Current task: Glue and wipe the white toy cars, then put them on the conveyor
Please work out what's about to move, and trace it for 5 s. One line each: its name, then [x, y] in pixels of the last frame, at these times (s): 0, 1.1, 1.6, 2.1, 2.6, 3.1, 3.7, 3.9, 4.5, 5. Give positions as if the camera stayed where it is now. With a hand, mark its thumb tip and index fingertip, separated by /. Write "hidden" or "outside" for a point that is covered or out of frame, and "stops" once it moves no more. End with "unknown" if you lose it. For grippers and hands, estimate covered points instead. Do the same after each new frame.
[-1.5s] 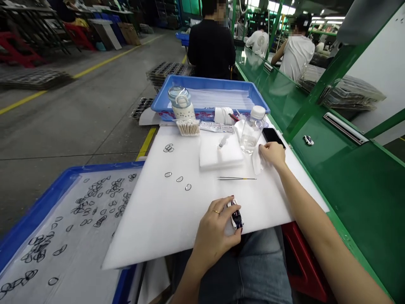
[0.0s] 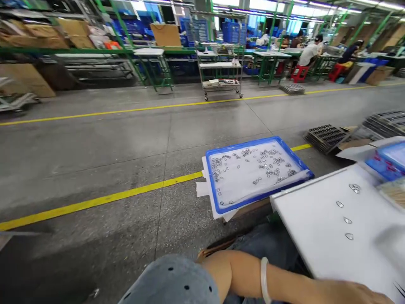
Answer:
bunch of small black-rimmed window pieces: hidden hidden [295, 196] [350, 242] stops

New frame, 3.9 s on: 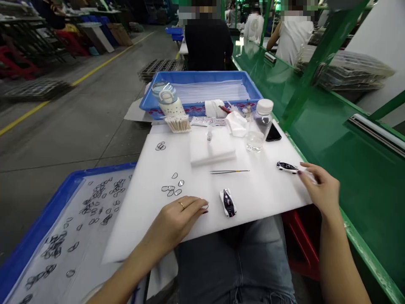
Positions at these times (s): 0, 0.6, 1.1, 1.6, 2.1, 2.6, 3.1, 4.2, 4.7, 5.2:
white toy car: [227, 203] [227, 203] [227, 203] [227, 203] [226, 202] [226, 202] [226, 205] [328, 180] [330, 204] [330, 204]
white toy car: [288, 167] [280, 167] [280, 167] [280, 167] [280, 167] [280, 167] [280, 167] [280, 167] [275, 163] [225, 210]
white wiping cloth: [310, 177] [221, 209] [216, 217] [238, 199] [238, 204] [236, 203] [234, 207] [253, 185] stops
left hand: [203, 208]/[208, 208] [211, 216]/[217, 210] [213, 216]/[216, 212] [222, 206]/[223, 202] [225, 207]/[225, 199] [223, 207]/[224, 198] [226, 209]/[228, 194] [219, 206]/[224, 193] [220, 210]/[223, 189] [222, 225]/[230, 204]
right hand: [297, 173]/[298, 174] [226, 213]/[217, 210] [223, 223]/[218, 225] [240, 199]/[236, 200] [234, 202]/[232, 204] [233, 202]/[234, 206] [240, 210]/[234, 207] [323, 179]/[332, 172] [270, 170]/[271, 157] [210, 148]/[216, 137]

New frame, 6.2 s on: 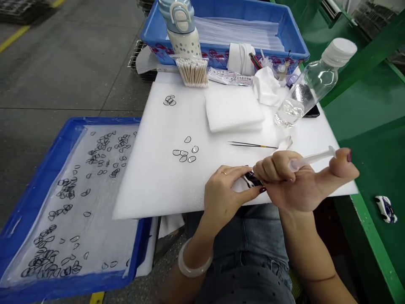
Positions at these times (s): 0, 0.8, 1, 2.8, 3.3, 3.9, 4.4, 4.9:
white toy car: [252, 179] [252, 180] [252, 180] [245, 172] stops
white wiping cloth: [285, 144] [285, 144] [285, 144] [341, 174] [341, 181] [310, 196] [238, 182] [246, 189]
glue syringe: [297, 164] [298, 168] [298, 168] [248, 86] stops
left hand: [260, 186]/[254, 171] [259, 186]/[253, 171] [259, 186]/[253, 171] [192, 159]/[195, 157] [195, 165]/[199, 165] [242, 177]/[243, 172] [240, 184]/[237, 176] [243, 187]/[240, 181]
right hand: [362, 135]/[295, 180] [361, 147]/[295, 182] [358, 148]/[292, 183] [388, 154]/[370, 162] [389, 173]/[373, 176] [299, 186]/[306, 195] [246, 191]/[237, 186] [252, 195]/[243, 190]

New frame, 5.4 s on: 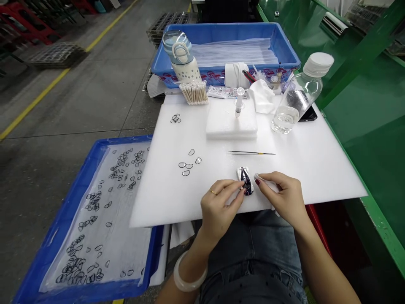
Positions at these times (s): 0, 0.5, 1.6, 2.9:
white wiping cloth: [259, 180] [255, 183] [263, 182] [308, 161]
left hand: [240, 188]/[243, 182] [242, 185]/[243, 174] [245, 192]/[252, 176] [242, 182]/[249, 174]
right hand: [258, 181]/[254, 178] [253, 181]/[250, 183] [267, 186]/[259, 181] [259, 185]/[260, 179]

